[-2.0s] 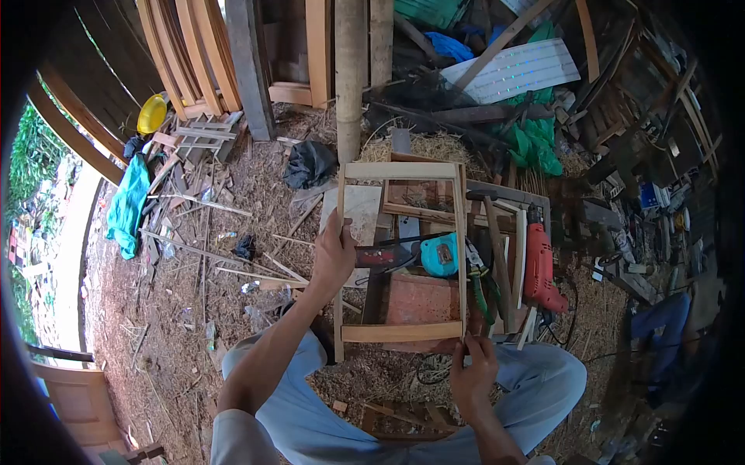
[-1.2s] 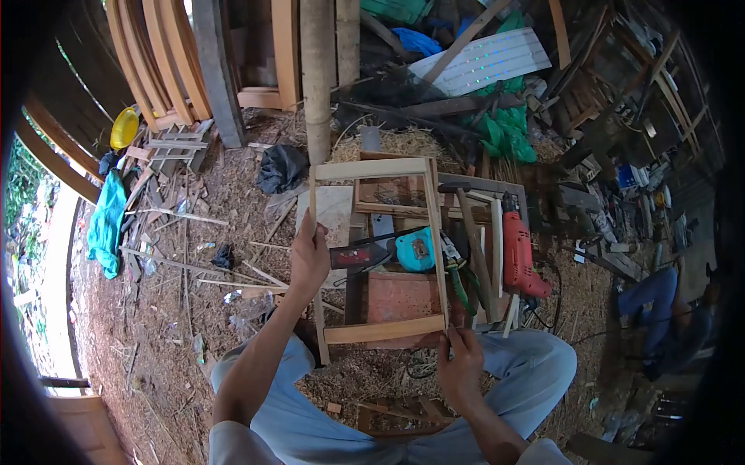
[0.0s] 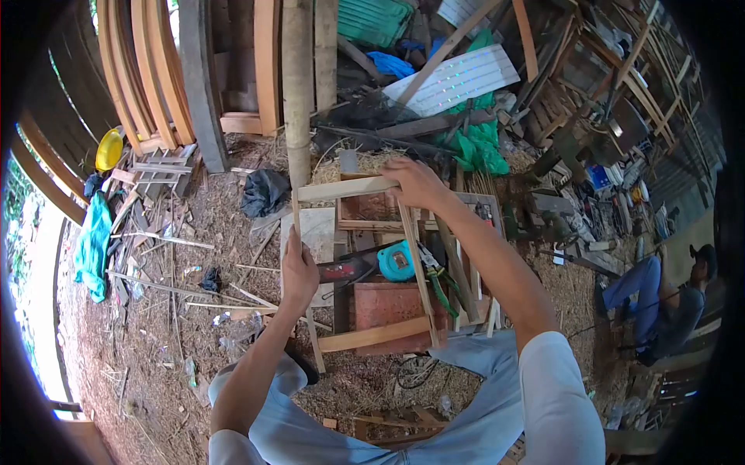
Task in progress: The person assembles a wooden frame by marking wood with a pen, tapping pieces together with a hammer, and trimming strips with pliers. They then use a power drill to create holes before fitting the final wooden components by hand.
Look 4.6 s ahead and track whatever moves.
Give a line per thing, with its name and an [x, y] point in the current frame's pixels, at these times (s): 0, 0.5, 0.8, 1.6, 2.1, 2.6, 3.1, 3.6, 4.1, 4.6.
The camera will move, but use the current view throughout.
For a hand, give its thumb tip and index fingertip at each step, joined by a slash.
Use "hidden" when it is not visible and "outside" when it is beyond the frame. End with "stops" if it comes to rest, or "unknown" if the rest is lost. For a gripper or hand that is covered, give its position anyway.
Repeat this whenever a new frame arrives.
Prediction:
left hand: [303, 246]/[292, 220] [304, 244]/[291, 222] [307, 241]/[293, 220] [309, 241]/[296, 222] [306, 216]/[291, 187] [317, 202]/[322, 182] [317, 204]/[321, 183] [314, 203]/[317, 184] [304, 201]/[304, 174] [276, 310]/[275, 297]
right hand: [391, 182]/[383, 162] [388, 195]/[383, 177] [389, 192]/[387, 173] [385, 192]/[382, 174] [383, 189]/[379, 174] [384, 192]/[382, 177] [391, 191]/[382, 174] [388, 192]/[380, 176] [386, 194]/[378, 172] [469, 210]/[464, 196]

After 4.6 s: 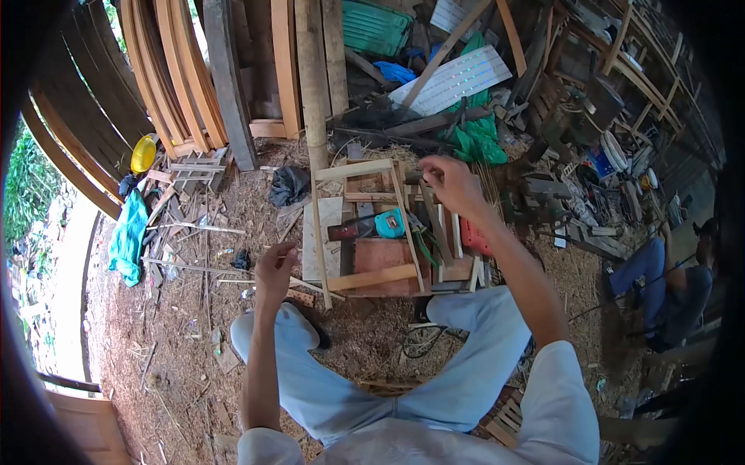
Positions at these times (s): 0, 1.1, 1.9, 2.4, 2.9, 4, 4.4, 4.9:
left hand: [294, 249]/[294, 242] [404, 280]/[405, 257] [402, 277]/[404, 260] [400, 277]/[405, 260] [393, 284]/[403, 261] [330, 288]/[313, 275] [328, 285]/[323, 284] [325, 282]/[325, 282]
right hand: [427, 171]/[424, 162] [426, 277]/[426, 268] [418, 285]/[417, 267] [419, 279]/[418, 271] [413, 268]/[418, 269] [408, 265]/[417, 262] [417, 259]/[417, 261] [409, 264]/[417, 261]

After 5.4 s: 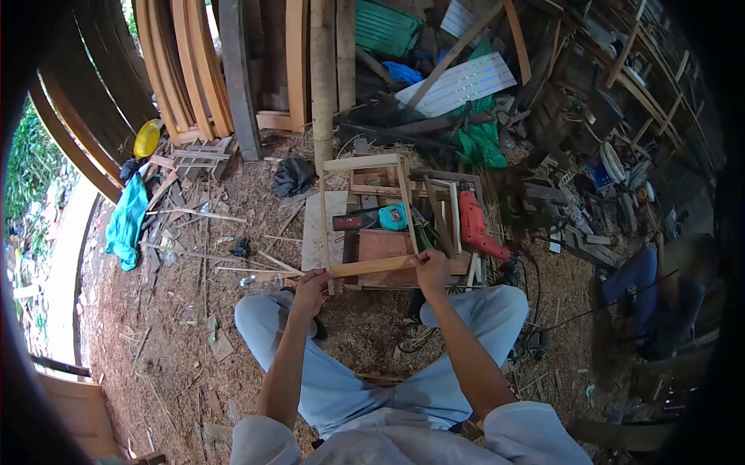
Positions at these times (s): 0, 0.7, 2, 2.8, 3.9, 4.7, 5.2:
black pen: [365, 209] [365, 209] [365, 209] [365, 209] [364, 201] [368, 253] [365, 257]
right hand: [412, 257]/[421, 258] [412, 256]/[418, 255] [413, 255]/[420, 256] [413, 257]/[419, 255] [359, 199]/[360, 192] [341, 253]/[346, 255] [338, 258]/[346, 257]

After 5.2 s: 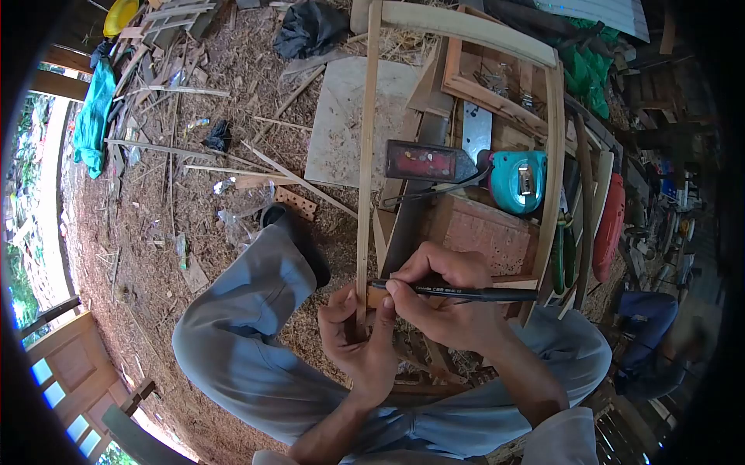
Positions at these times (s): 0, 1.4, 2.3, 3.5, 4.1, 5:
wooden frame with orange crossbar: [461, 162] [461, 163] [454, 190] [459, 190] [461, 189] [473, 163]
black pen: [456, 292] [472, 283] [571, 231] [505, 231] [505, 228] [631, 179]
left hand: [385, 299]/[355, 307] [387, 298]/[359, 306] [388, 295]/[359, 291] [388, 294]/[365, 292] stops
right hand: [392, 285]/[413, 283] [407, 280]/[419, 281] [543, 268]/[547, 261] [528, 265]/[543, 258] [528, 266]/[539, 255] [609, 192]/[603, 210]

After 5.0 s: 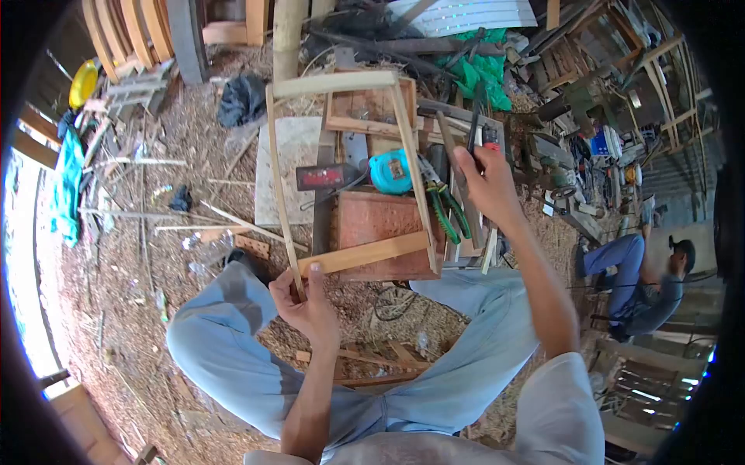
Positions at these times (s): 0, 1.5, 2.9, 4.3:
wooden frame with orange crossbar: [347, 166] [355, 173] [93, 154] [586, 228]
second wooden frame with orange crossbar: [350, 169] [342, 171] [224, 178] [248, 197]
left hand: [312, 264]/[299, 271] [291, 249]/[269, 254] [100, 253]/[93, 263] [344, 392]/[259, 438]
right hand: [454, 151]/[465, 167] [416, 246]/[420, 240] [263, 224]/[269, 217] [454, 268]/[438, 209]

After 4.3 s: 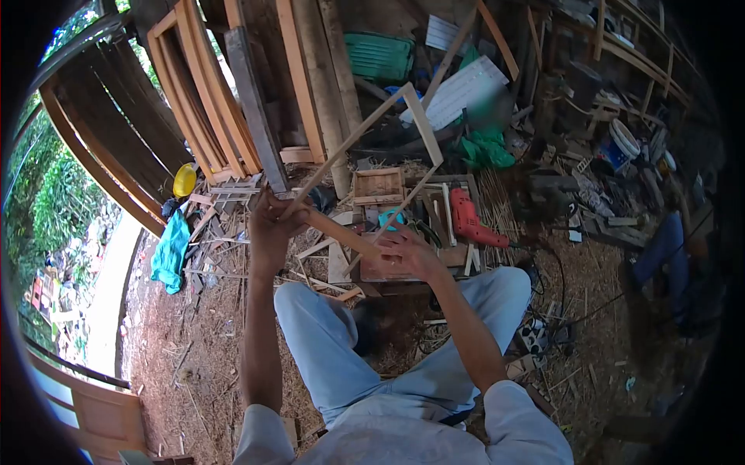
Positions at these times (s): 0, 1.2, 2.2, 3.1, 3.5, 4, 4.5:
wooden frame with orange crossbar: [372, 180] [372, 194] [378, 194] [368, 203] [320, 166] [314, 166] [297, 169]
black pen: hidden hidden [423, 217] hidden hidden [416, 183] hidden
left hand: [304, 208]/[289, 202] [323, 223]/[309, 218] [330, 226]/[316, 221] [312, 236]/[297, 232] [275, 215]/[262, 216] [287, 209]/[276, 210] [271, 215]/[261, 218]
right hand: [392, 239]/[389, 219] [411, 211]/[418, 205] [430, 224]/[434, 221] [425, 226]/[428, 222] [405, 197]/[404, 194] [425, 196]/[431, 194] [380, 184]/[387, 184]

